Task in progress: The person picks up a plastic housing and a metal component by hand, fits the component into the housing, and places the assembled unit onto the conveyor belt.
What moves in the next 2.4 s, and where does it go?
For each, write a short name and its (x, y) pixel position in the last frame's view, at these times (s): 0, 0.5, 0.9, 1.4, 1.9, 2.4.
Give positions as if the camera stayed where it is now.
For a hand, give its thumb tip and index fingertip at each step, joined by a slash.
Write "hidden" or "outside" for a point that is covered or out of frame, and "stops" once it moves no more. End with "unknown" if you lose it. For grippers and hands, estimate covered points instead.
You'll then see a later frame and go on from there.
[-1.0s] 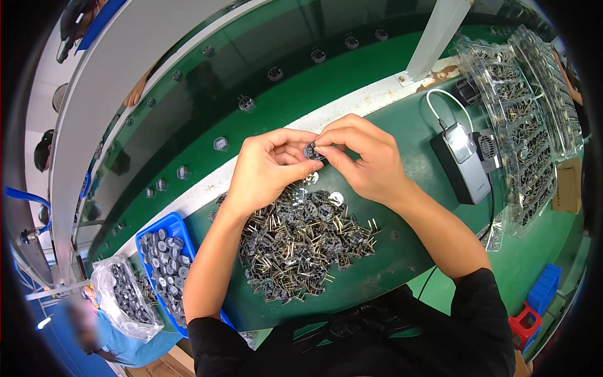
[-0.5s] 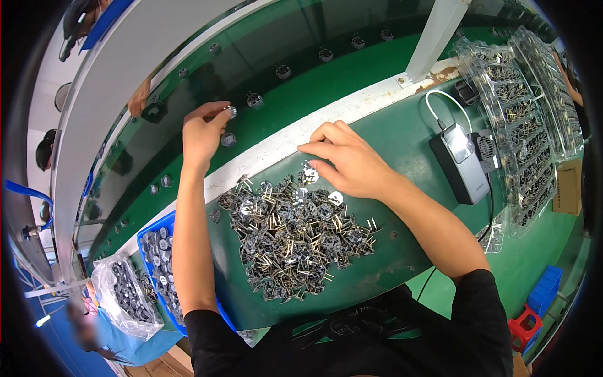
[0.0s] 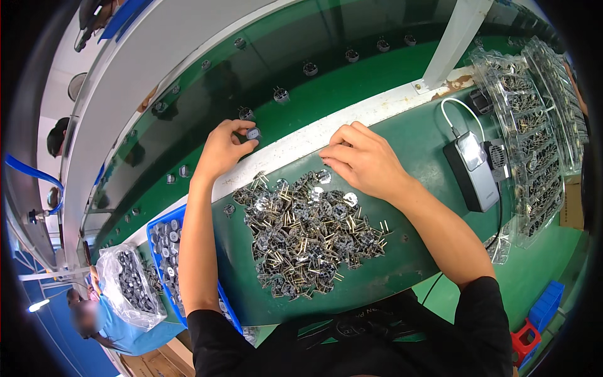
round grey plastic housing: (253, 134) (311, 154) (322, 162) (256, 122) (262, 120) hidden
pronged metal component: hidden (321, 153) (323, 160) (257, 120) (262, 117) hidden
round grey plastic housing: (219, 154) (219, 154) (219, 154) (223, 150) (226, 147) (272, 130)
pronged metal component: hidden hidden hidden hidden (324, 178) (322, 162)
left hand: (252, 141)/(249, 126) (310, 168)/(310, 143) (325, 174)/(325, 150) (252, 120)/(251, 115) (228, 156)/(227, 136) (278, 141)/(277, 115)
right hand: (329, 162)/(329, 157) (329, 156)/(329, 149) (329, 158)/(328, 153) (320, 184)/(311, 175) (328, 176)/(327, 170) (332, 162)/(328, 154)

